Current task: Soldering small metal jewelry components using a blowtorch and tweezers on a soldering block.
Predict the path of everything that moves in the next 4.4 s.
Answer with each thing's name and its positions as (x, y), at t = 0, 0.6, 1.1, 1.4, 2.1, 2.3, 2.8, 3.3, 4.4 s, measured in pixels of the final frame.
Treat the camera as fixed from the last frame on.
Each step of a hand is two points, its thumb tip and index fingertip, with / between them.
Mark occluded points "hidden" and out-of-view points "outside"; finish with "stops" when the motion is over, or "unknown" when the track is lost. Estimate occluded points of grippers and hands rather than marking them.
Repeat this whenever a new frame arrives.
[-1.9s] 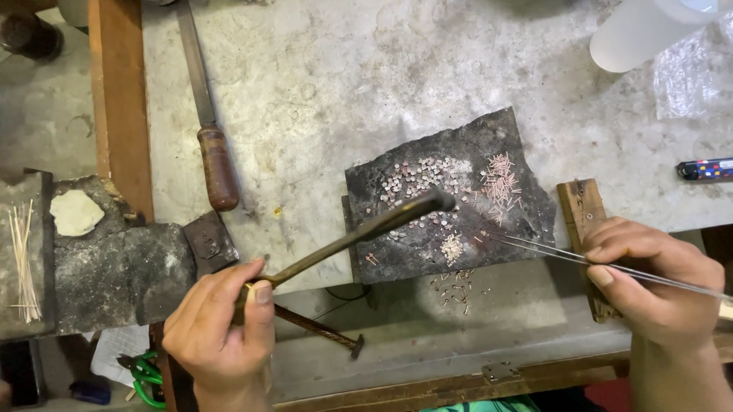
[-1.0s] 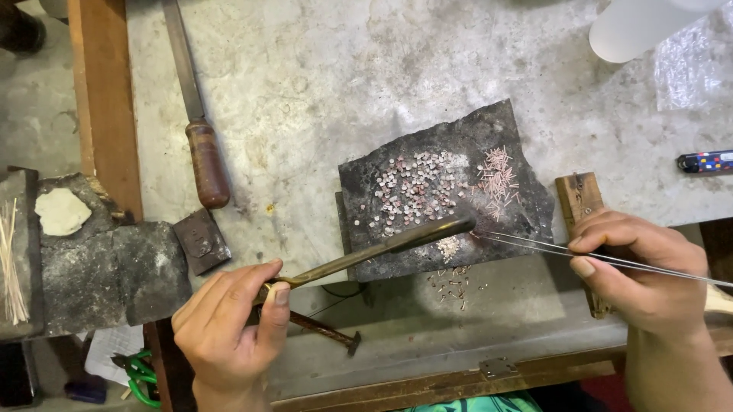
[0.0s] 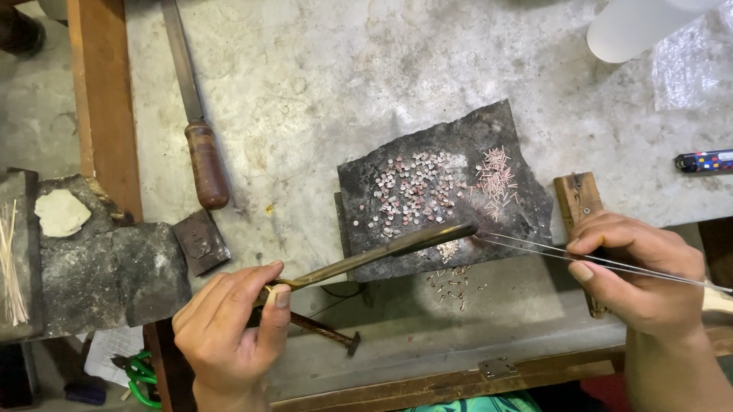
brass blowtorch: (364, 259) (349, 250) (367, 263) (368, 260) (373, 263) (373, 263) (372, 264) (374, 265) (359, 253)
left hand: (282, 286)/(280, 269) (263, 286)/(261, 269) (285, 290)/(282, 272) (285, 287)/(282, 270) (292, 288)/(291, 270) (295, 290)/(291, 270) (291, 291)/(288, 271) (295, 292)/(290, 272) (274, 290)/(271, 268)
right hand: (569, 264)/(575, 249) (573, 263)/(578, 249) (583, 263)/(587, 249) stops

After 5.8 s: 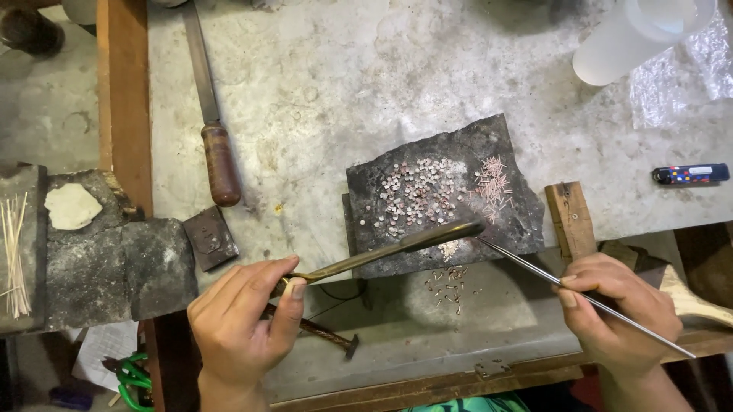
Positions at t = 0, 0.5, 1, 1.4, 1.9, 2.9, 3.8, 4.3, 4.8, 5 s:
brass blowtorch: (376, 254) (350, 235) (345, 232) (335, 219) (340, 217) (343, 219) (348, 226) stops
long steel tweezers: (586, 296) (603, 325) (618, 319) (585, 268) (586, 261) (574, 271) (586, 285) (580, 284) (577, 280) (590, 270)
left hand: (299, 279)/(297, 264) (262, 281)/(260, 260) (256, 281)/(253, 261) (252, 273)/(250, 256) (260, 266)/(259, 253) stops
right hand: (559, 285)/(567, 281) (573, 316)/(582, 312) (586, 306)/(592, 295) (556, 261)/(567, 253) (559, 253)/(569, 245) (547, 264)/(558, 253) (560, 275)/(565, 269) (550, 277)/(556, 264) (549, 276)/(547, 263) (568, 262)/(569, 254)

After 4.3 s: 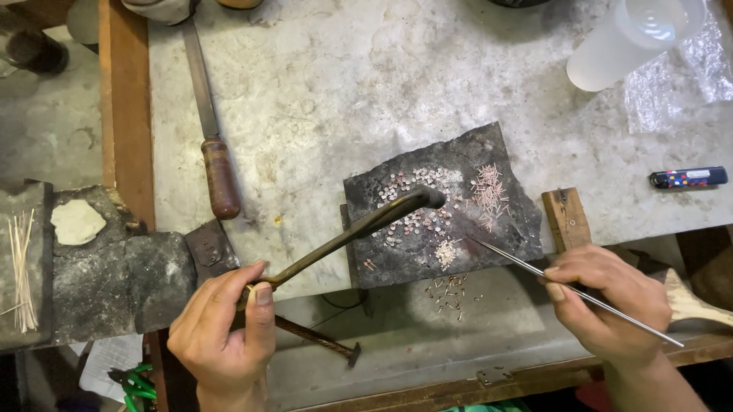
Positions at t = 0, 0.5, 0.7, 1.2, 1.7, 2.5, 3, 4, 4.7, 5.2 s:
brass blowtorch: (345, 238) (345, 237) (345, 237) (342, 236) (345, 238) (345, 239) (347, 241) (340, 238) (371, 259) (372, 258)
long steel tweezers: (577, 292) (574, 288) (587, 277) (609, 293) (605, 295) (590, 298) (572, 302) (567, 281) (585, 282) (585, 282)
tiny metal stud: (466, 237) (465, 241) (468, 242) (475, 242) (482, 243) (478, 245) (466, 240) stops
left hand: (262, 284)/(261, 267) (261, 284)/(260, 267) (260, 284)/(260, 267) (259, 284)/(257, 268) (262, 284)/(259, 268) (263, 286)/(260, 269) (265, 286)/(262, 269) (260, 284)/(259, 268) (298, 286)/(295, 273) (302, 285)/(298, 272)
right hand: (547, 284)/(553, 272) (545, 284)/(543, 271) (565, 269)/(565, 261) (578, 277)/(584, 269) (576, 281)/(578, 274) (565, 287)/(565, 280) (547, 290)/(552, 284) (537, 274)/(541, 268) (554, 275)/(561, 267) (552, 274)/(560, 267)

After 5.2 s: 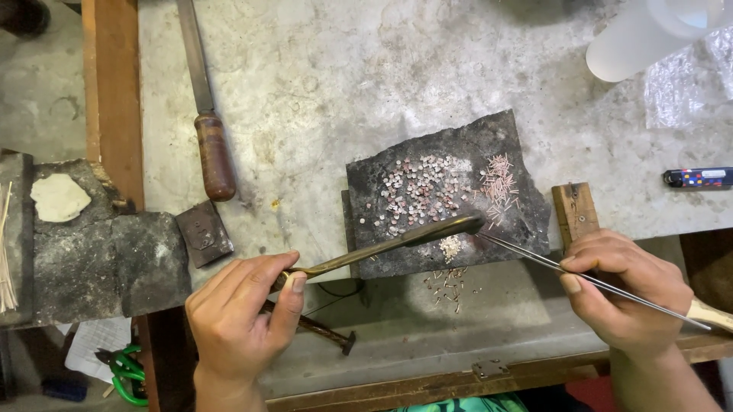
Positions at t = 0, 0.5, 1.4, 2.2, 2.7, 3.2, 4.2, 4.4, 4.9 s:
brass blowtorch: (376, 248) (381, 249) (371, 245) (324, 203) (347, 219) (361, 233) (362, 238) (363, 239) (378, 250)
long steel tweezers: (594, 280) (612, 270) (609, 269) (563, 257) (580, 282) (582, 276) (575, 272) (575, 274) (597, 300)
left hand: (302, 274)/(298, 260) (304, 275)/(303, 260) (298, 273)/(294, 259) (245, 262)/(243, 249) (268, 266)/(263, 251) (282, 270)/(279, 254) (288, 272)/(283, 256) (287, 273)/(285, 257) (304, 274)/(300, 260)
right hand: (560, 271)/(569, 264) (584, 262)/(592, 256) (580, 262)/(587, 252) (542, 265)/(547, 244) (548, 280)/(552, 267) (548, 270)/(551, 256) (549, 273)/(556, 253) (546, 272)/(552, 258) (562, 287)/(569, 276)

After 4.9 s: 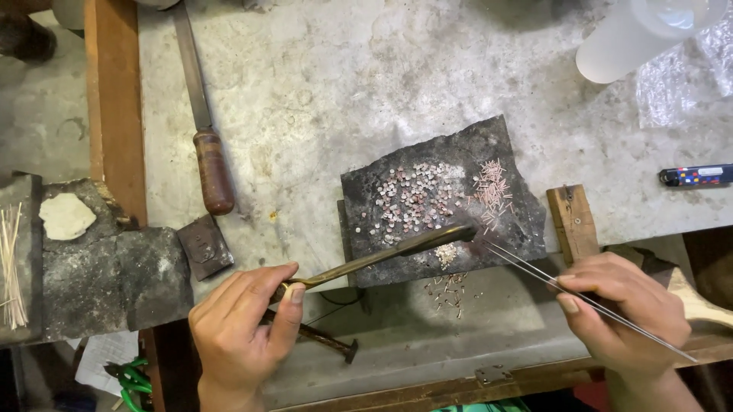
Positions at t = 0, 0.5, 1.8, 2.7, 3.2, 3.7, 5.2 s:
brass blowtorch: (372, 259) (356, 245) (373, 262) (371, 259) (376, 261) (376, 260) (369, 254)
long steel tweezers: (593, 303) (580, 297) (603, 305) (609, 301) (607, 300) (607, 299) (601, 294)
left hand: (299, 284)/(296, 271) (280, 283)/(276, 267) (297, 286)/(296, 272) (297, 284)/(294, 270) (303, 288)/(299, 272) (302, 286)/(300, 272) (295, 284)/(292, 270)
right hand: (559, 291)/(565, 280) (551, 290)/(558, 278) (568, 292)/(575, 281) (575, 287)/(584, 279) stops

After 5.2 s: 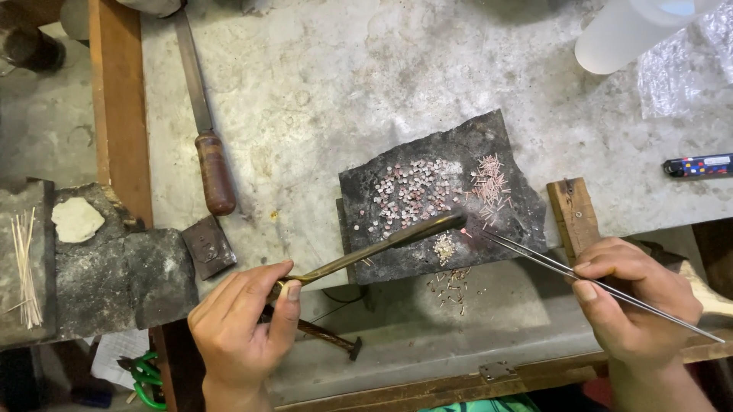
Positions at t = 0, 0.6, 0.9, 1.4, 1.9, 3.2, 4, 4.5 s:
brass blowtorch: (365, 252) (366, 255) (347, 233) (340, 232) (340, 233) (347, 238) (360, 252) (358, 250)
long steel tweezers: (602, 287) (595, 288) (593, 288) (590, 294) (585, 291) (592, 291) (583, 283) (586, 278)
left hand: (292, 282)/(291, 269) (294, 285)/(292, 269) (264, 281)/(262, 266) (256, 284)/(254, 267) (256, 282)/(255, 265) (263, 284)/(261, 267) (280, 285)/(278, 270) (279, 286)/(278, 270)
right hand: (579, 279)/(583, 270) (569, 280)/(575, 271) (565, 280)/(572, 273) (560, 282)/(566, 276) (554, 284)/(562, 272) (561, 282)/(567, 273) (556, 280)/(562, 269) (563, 277)/(572, 259)

